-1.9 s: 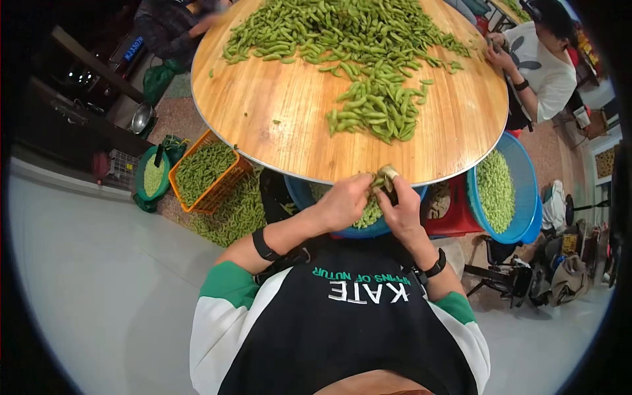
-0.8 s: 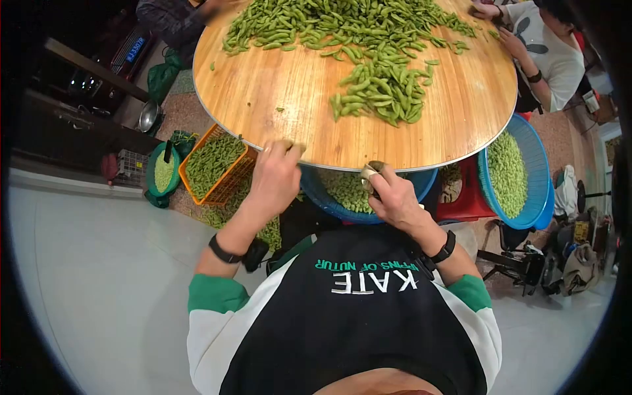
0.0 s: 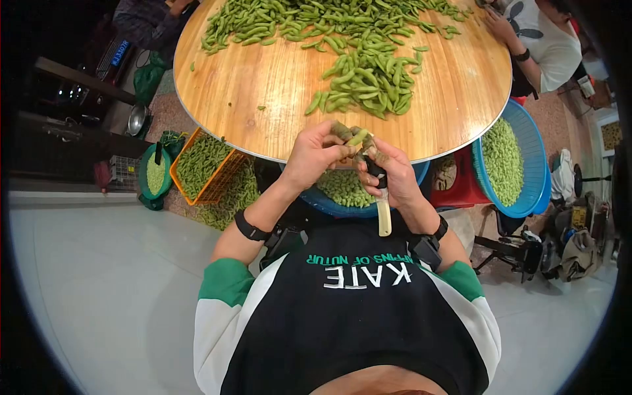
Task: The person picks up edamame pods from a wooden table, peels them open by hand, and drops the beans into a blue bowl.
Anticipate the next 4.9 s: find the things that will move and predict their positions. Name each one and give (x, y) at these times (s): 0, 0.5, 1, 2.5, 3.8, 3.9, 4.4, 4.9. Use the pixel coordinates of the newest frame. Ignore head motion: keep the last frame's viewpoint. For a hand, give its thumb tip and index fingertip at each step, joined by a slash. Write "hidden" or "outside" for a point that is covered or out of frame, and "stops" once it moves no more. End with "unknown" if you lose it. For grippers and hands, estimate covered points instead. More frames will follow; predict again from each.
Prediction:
small knife with cream handle: (383, 202) (382, 205) (385, 214) (375, 188) (372, 193) (379, 185) (377, 202) (377, 204)
green edamame pod: (357, 138) (357, 144) (360, 153) (362, 177) hidden hidden hidden hidden
green edamame pod: (314, 103) (314, 103) (314, 103) (314, 103) (309, 106) (313, 103) (350, 143) (351, 146)
left hand: (353, 148)/(353, 140) (348, 152)/(348, 147) (355, 157)/(351, 152) (358, 183)/(358, 187) (304, 113)/(300, 105) (309, 110)/(306, 106) (345, 154)/(349, 145) (345, 155)/(348, 149)
right hand: (372, 151)/(358, 145) (372, 155)/(359, 151) (375, 162)/(363, 156) (369, 182)/(371, 170) (362, 193)/(358, 179) (365, 186)/(360, 169) (365, 156)/(352, 141) (366, 158)/(354, 147)

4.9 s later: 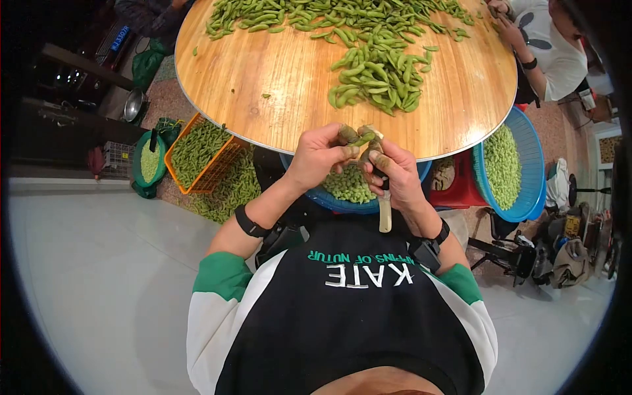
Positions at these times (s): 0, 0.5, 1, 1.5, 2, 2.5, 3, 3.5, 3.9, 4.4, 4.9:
small knife with cream handle: (384, 200) (389, 211) (393, 209) (394, 171) (396, 180) (378, 194) (393, 201) (389, 204) (393, 208) (400, 218) (391, 218)
green edamame pod: (361, 140) (367, 146) (371, 150) (373, 168) (370, 174) (327, 157) (285, 141) stops
green edamame pod: hidden hidden hidden hidden hidden hidden (340, 95) (371, 140) (377, 146) (376, 154) (380, 135)
left hand: (353, 149)/(356, 143) (354, 152)/(352, 144) (362, 156)/(361, 159) (364, 181)/(361, 177) (360, 178)/(363, 170) (281, 137)/(279, 133) (340, 104)/(336, 98) (363, 142)/(363, 145) (364, 141)/(368, 146) (365, 163)/(358, 155) (372, 141)/(368, 146)
right hand: (375, 153)/(363, 141) (382, 155)/(370, 150) (375, 159)/(380, 144) (381, 167)/(386, 153) (381, 173)/(386, 162) (364, 187)/(361, 178) (388, 159)/(379, 141) (385, 158)/(369, 139) (387, 160)/(374, 148) (390, 165)/(376, 151) (393, 161)/(387, 161)

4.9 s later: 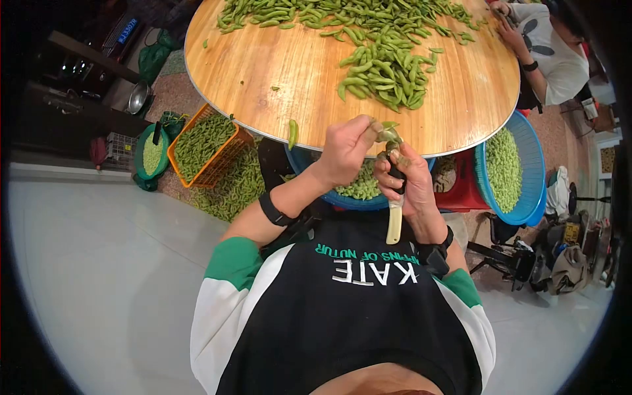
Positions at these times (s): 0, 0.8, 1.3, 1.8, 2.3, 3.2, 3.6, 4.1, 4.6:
small knife with cream handle: (396, 208) (406, 170) (398, 201) (394, 166) (394, 200) (397, 203) (397, 180) (391, 180) (398, 197)
green edamame pod: (387, 126) (383, 155) (379, 158) (379, 153) (376, 147) (378, 157) (377, 160) hidden hidden
left hand: (379, 132)/(375, 137) (372, 160)/(369, 146) (368, 166)/(371, 153) (371, 157)/(372, 150) (374, 146)/(376, 146) (370, 152)/(372, 153) (368, 162)/(367, 155) (259, 144)/(259, 134) (348, 88)/(349, 81)
right hand: (398, 152)/(393, 152) (390, 169)/(394, 150) (376, 163)/(381, 159) (380, 160)/(385, 154) (384, 158)/(376, 159) (383, 167)/(372, 152) (381, 168)/(381, 156) (375, 181)/(374, 163) (393, 156)/(385, 137)

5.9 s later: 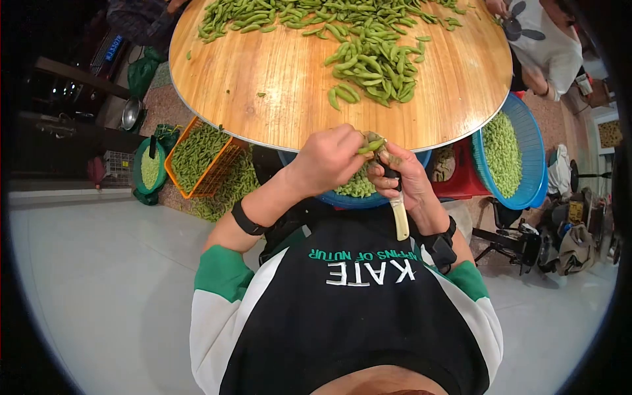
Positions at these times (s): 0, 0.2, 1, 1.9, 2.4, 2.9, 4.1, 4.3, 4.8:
green edamame pod: (371, 147) (375, 146) (369, 141) (369, 149) (381, 157) hidden hidden hidden hidden
green edamame pod: (332, 99) (332, 99) (332, 99) (332, 99) (332, 99) (332, 99) (368, 140) stops
left hand: (366, 155)/(359, 145) (364, 155)/(358, 147) (371, 147)/(376, 149) (369, 150)/(381, 147) (372, 163)/(378, 149) (301, 147)/(305, 139) (360, 143)/(364, 140) stops
right hand: (385, 153)/(372, 147) (388, 152)/(375, 145) (378, 159)/(371, 160) (378, 169)/(374, 156) (391, 168)/(381, 162) (385, 164)/(374, 148) (375, 156)/(362, 136) (374, 156)/(363, 142) (378, 155)/(365, 141)

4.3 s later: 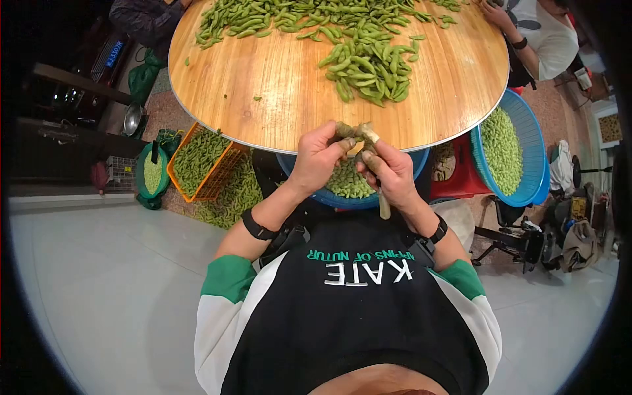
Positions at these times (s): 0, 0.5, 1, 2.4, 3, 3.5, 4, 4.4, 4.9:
small knife with cream handle: (383, 197) (383, 196) (375, 165) (390, 199) (374, 179) (385, 195) (381, 193) (385, 199) (387, 204)
green edamame pod: (355, 139) (356, 141) (360, 151) (366, 151) hidden hidden hidden hidden hidden
green edamame pod: (341, 91) (341, 91) (341, 91) (341, 91) (341, 91) (341, 98) (359, 129) (363, 135) (363, 138)
left hand: (351, 141)/(355, 140) (353, 141)/(355, 142) (356, 145)/(358, 146) (358, 154)/(354, 152) (283, 158)/(286, 152) (329, 98)/(336, 89) (351, 140)/(352, 140) (352, 141)/(354, 145) (354, 148)/(353, 141)
right hand: (367, 156)/(356, 142) (371, 154)/(358, 141) (370, 163)/(362, 142) (369, 158)/(369, 144) (360, 179)/(360, 165) (374, 155)/(364, 138) (372, 144)/(357, 129) (374, 145)/(358, 132) (380, 145)/(361, 133)

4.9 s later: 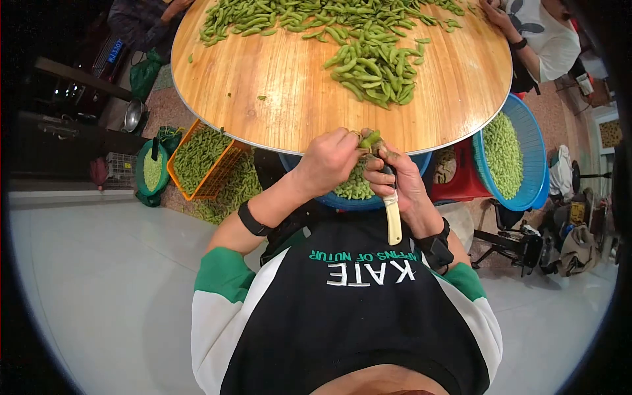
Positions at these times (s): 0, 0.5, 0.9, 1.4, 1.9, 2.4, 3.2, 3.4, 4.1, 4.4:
small knife with cream handle: (391, 206) (395, 199) (380, 170) (377, 171) (383, 171) (390, 171) (387, 195) stops
green edamame pod: (370, 140) (374, 144) (367, 159) (360, 160) (323, 182) hidden hidden hidden hidden hidden
green edamame pod: hidden hidden hidden hidden (354, 88) (355, 87) (370, 126) (369, 128) (372, 133) (373, 131)
left hand: (359, 150)/(358, 143) (363, 147)/(365, 156) (357, 165)/(355, 163) (356, 170)/(353, 170) (303, 187)/(307, 181) (353, 92)/(343, 90) (357, 134)/(358, 133) (357, 135)/(358, 133) (363, 138)/(361, 136) (363, 139)/(359, 136)
right hand: (386, 148)/(367, 135) (374, 153)/(375, 137) (373, 165)/(375, 144) (369, 166)/(371, 150) (379, 169)/(382, 159) (374, 168)/(376, 155) (381, 143)/(367, 139) (382, 145)/(366, 138) (384, 144)/(370, 139) (384, 144)/(370, 135)

